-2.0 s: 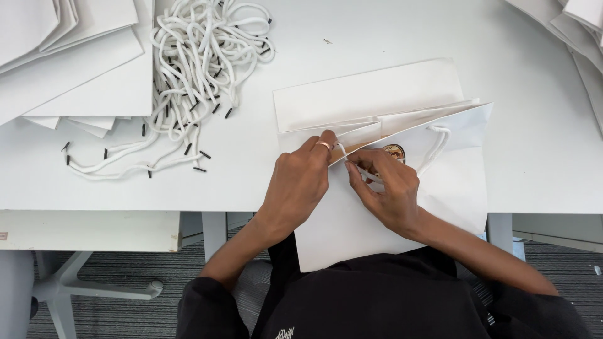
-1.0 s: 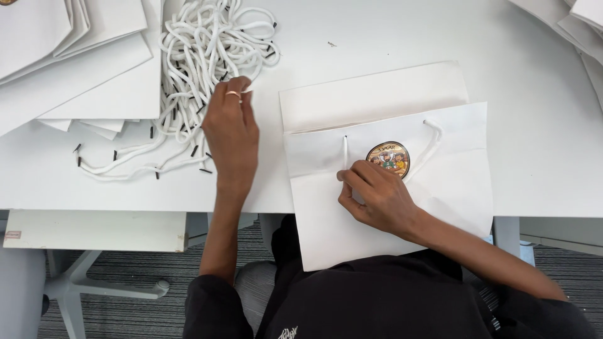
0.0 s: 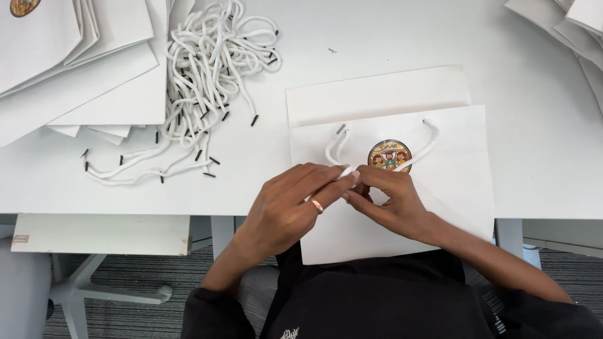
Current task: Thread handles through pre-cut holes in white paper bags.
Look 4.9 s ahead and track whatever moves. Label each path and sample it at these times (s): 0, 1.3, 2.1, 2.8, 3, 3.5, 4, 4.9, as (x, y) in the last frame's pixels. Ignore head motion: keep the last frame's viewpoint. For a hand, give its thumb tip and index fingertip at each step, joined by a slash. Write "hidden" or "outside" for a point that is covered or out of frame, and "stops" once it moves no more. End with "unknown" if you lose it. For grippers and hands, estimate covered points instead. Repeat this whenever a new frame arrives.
white cord handle with black tips: (341, 171) (409, 90) (397, 82) (398, 88) (396, 89) (395, 90) (390, 86) (388, 105)
left hand: (336, 193)/(352, 171) (393, 124)/(397, 98) (397, 176)/(409, 171) (397, 175)/(409, 167) (396, 174)/(408, 165) (398, 174)/(409, 164) (393, 169)/(406, 154) (398, 175)/(406, 168)
right hand: (345, 197)/(348, 192) (491, 71)/(489, 61) (453, 127)/(447, 120) (450, 141)/(439, 139) (450, 138)/(435, 132) (446, 158)/(437, 145) (455, 131)/(443, 134) (433, 141)/(432, 143)

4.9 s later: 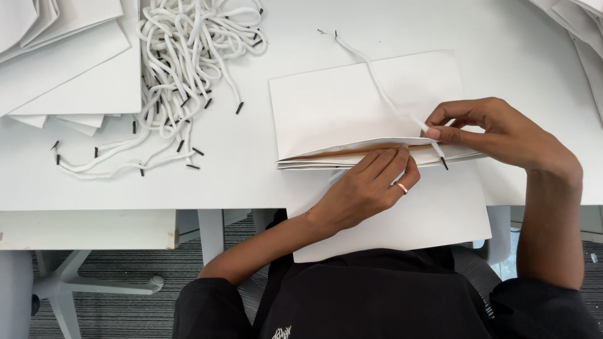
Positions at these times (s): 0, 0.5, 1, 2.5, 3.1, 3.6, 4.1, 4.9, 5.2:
white paper bag with round logo: (389, 190) (390, 190) (392, 188) (396, 188) (396, 189) (401, 193) stops
white cord handle with black tips: (386, 98) (430, 84) (438, 152) (457, 105) (448, 162) (438, 173) (440, 172) hidden hidden
left hand: (397, 170)/(406, 163) (397, 168)/(408, 160) (428, 148)/(450, 120) (353, 125)/(359, 118) (344, 182)/(350, 165) (351, 187)/(359, 169) (349, 188)/(358, 166) (346, 181)/(357, 167) (345, 180)/(358, 167)
right hand: (433, 135)/(430, 136) (486, 85)/(469, 99) (449, 161)/(437, 156) (514, 94)/(509, 89) (437, 106)/(435, 103) (372, 134)/(363, 130) (373, 143)/(360, 141) (368, 165)/(351, 156) (363, 164)/(356, 150)

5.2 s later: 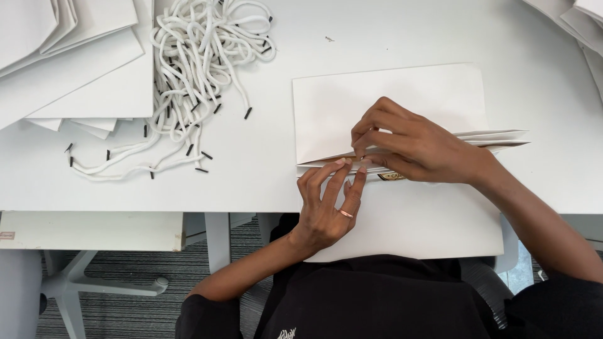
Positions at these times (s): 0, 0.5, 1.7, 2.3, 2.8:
white paper bag with round logo: (405, 195) (404, 195) (393, 186) (396, 190) (400, 177)
white cord handle with black tips: hidden hidden (397, 180) (401, 68) (401, 68)
white cord handle with black tips: hidden (425, 178) (412, 175) (409, 53) (409, 53)
left hand: (348, 183)/(361, 170) (346, 181)/(361, 167) (330, 149)/(339, 113) (335, 151)/(344, 115) (336, 147)/(340, 111)
right hand: (365, 167)/(359, 153) (371, 152)/(370, 150) (395, 188)/(388, 174) (438, 104)/(439, 68) (466, 97)/(497, 114)

